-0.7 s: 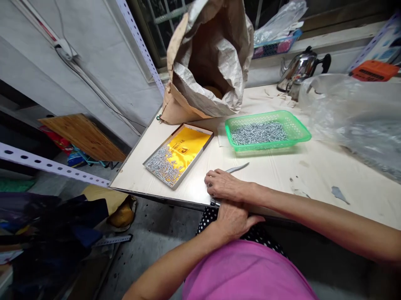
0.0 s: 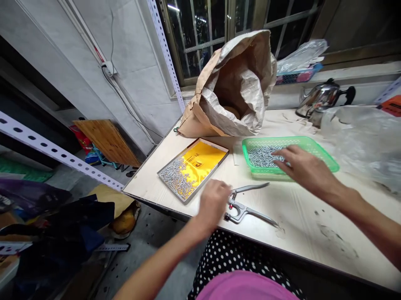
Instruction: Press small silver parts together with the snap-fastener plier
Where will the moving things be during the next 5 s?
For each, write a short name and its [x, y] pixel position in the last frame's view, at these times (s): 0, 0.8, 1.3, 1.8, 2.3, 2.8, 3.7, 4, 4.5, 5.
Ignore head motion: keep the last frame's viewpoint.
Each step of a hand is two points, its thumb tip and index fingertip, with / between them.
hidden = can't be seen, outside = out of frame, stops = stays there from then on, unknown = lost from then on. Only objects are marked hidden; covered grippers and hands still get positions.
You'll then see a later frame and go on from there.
silver snap-fastener plier: [243, 206] [244, 201] [245, 200] [244, 201] [244, 202] [243, 207] [241, 207] [241, 205] [254, 206] [252, 205]
left hand: [231, 193]/[231, 190] [204, 179]/[204, 182] [237, 204]/[230, 205] [239, 207]/[230, 210] [238, 212]/[228, 214] [241, 218]/[229, 220] [243, 219]/[228, 221] [233, 211]/[223, 220] [256, 214]/[260, 196] [256, 211]/[254, 206]
right hand: [275, 161]/[272, 157] [259, 215]/[253, 211] [260, 215]/[255, 208] [264, 216]/[259, 213] [266, 216]/[260, 214] [256, 223]/[251, 188] [257, 219]/[253, 194] [256, 213]/[250, 193] [256, 217]/[251, 188] [260, 209]/[260, 207]

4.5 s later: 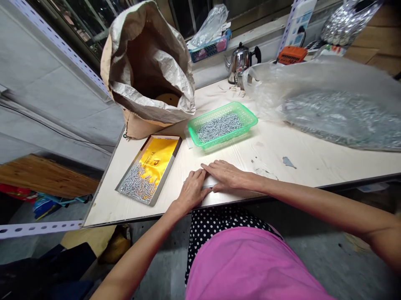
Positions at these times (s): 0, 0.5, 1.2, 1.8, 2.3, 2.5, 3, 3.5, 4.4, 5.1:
silver snap-fastener plier: [209, 181] [208, 181] [198, 186] [199, 184] [193, 185] [194, 190] [196, 186] stops
left hand: [210, 187]/[210, 170] [210, 184]/[209, 181] [232, 205]/[224, 187] [235, 209]/[224, 189] [208, 196]/[205, 183] [152, 179]/[155, 181] [152, 178]/[155, 181] [190, 193]/[189, 195] [195, 196]/[188, 204] [194, 199]/[190, 205]
right hand: [212, 189]/[202, 167] [213, 181]/[213, 179] [210, 164]/[212, 165] [183, 203]/[187, 202] [201, 120]/[200, 116] [203, 164]/[204, 164] [206, 190]/[209, 191] [206, 189]/[209, 190] [207, 189]/[208, 190] [209, 196]/[200, 171]

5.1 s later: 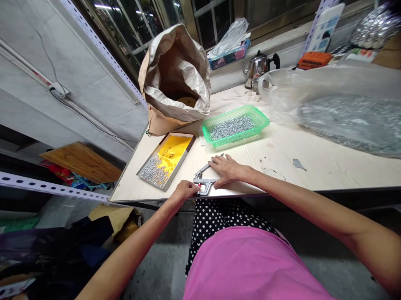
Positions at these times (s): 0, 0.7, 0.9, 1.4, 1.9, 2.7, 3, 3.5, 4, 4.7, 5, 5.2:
silver snap-fastener plier: [205, 179] [206, 180] [206, 180] [208, 178] [215, 174] [207, 178] [203, 178] stops
left hand: [201, 188]/[197, 194] [202, 188]/[196, 194] [203, 187]/[196, 194] [208, 187]/[206, 173] [219, 179]/[216, 170] [227, 191]/[225, 177] [232, 195]/[227, 181] [236, 224]/[231, 212] [160, 169]/[163, 172] [163, 163]/[163, 166] [185, 173]/[185, 176] [195, 179]/[193, 184]
right hand: [215, 188]/[209, 165] [215, 186]/[214, 165] [215, 185]/[216, 169] [215, 182]/[212, 170] [220, 180]/[221, 171] [219, 167]/[218, 165] [211, 161]/[212, 163] [190, 187]/[192, 188] [194, 189]/[194, 191] [211, 125]/[205, 124] [210, 180]/[211, 177] [214, 181]/[215, 183]

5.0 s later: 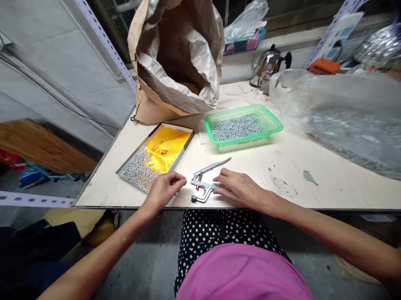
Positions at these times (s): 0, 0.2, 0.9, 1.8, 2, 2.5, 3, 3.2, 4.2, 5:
silver snap-fastener plier: [206, 182] [206, 183] [207, 182] [206, 185] [205, 186] [206, 187] [207, 186] [207, 186] [206, 188] [215, 180]
left hand: [186, 180]/[184, 182] [197, 187]/[194, 192] [198, 191]/[194, 197] [199, 196]/[195, 200] [199, 196]/[193, 201] [199, 196]/[193, 203] [202, 196]/[194, 201] [202, 196]/[194, 202] [194, 191]/[190, 198] [219, 185]/[216, 177]
right hand: [216, 190]/[216, 185] [218, 190]/[218, 191] [219, 189]/[220, 191] [218, 194]/[210, 168] [219, 195]/[211, 169] [218, 194]/[213, 169] [222, 166]/[221, 170] [221, 166]/[219, 169] [218, 193]/[222, 180] [220, 184]/[222, 179]

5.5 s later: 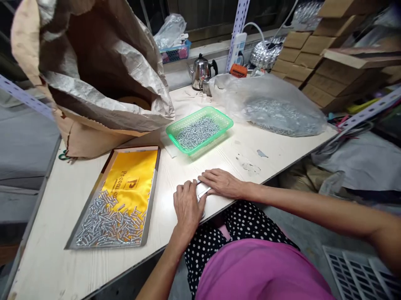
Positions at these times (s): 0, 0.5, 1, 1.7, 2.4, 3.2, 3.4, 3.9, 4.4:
silver snap-fastener plier: [202, 190] [190, 201] stops
left hand: [203, 192]/[197, 181] [178, 226]/[178, 213] [189, 211]/[184, 220] [191, 167]/[184, 175] [118, 212]/[121, 216] [115, 210]/[119, 212] [126, 200]/[129, 202] [195, 198]/[187, 197] [203, 212]/[194, 216]
right hand: [205, 196]/[200, 180] [205, 195]/[195, 183] [206, 195]/[197, 188] [207, 188]/[202, 187] [208, 188]/[201, 186] [208, 189]/[201, 187] [208, 188]/[200, 184] [183, 194]/[180, 197] [193, 207]/[194, 211]

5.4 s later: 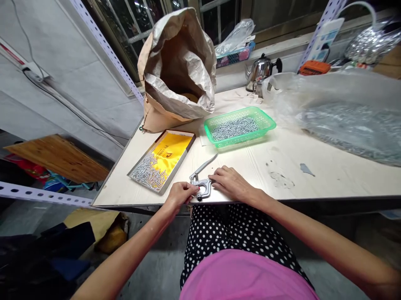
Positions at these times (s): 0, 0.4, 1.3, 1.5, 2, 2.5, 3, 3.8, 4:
silver snap-fastener plier: [203, 179] [203, 179] [204, 181] [203, 182] [204, 182] [204, 181] [205, 182] [217, 179] [218, 179]
left hand: [201, 187]/[196, 192] [202, 188]/[197, 194] [205, 193]/[195, 197] [205, 193]/[195, 197] [206, 193]/[195, 197] [206, 192]/[196, 197] [208, 192]/[196, 197] [218, 187]/[219, 169] [220, 184]/[220, 175]
right hand: [213, 184]/[209, 179] [212, 182]/[213, 182] [210, 177]/[210, 177] [208, 164]/[205, 164] [209, 167]/[209, 166] [215, 188]/[208, 166] [216, 188]/[214, 168] [224, 190]/[220, 171] [224, 182]/[224, 176]

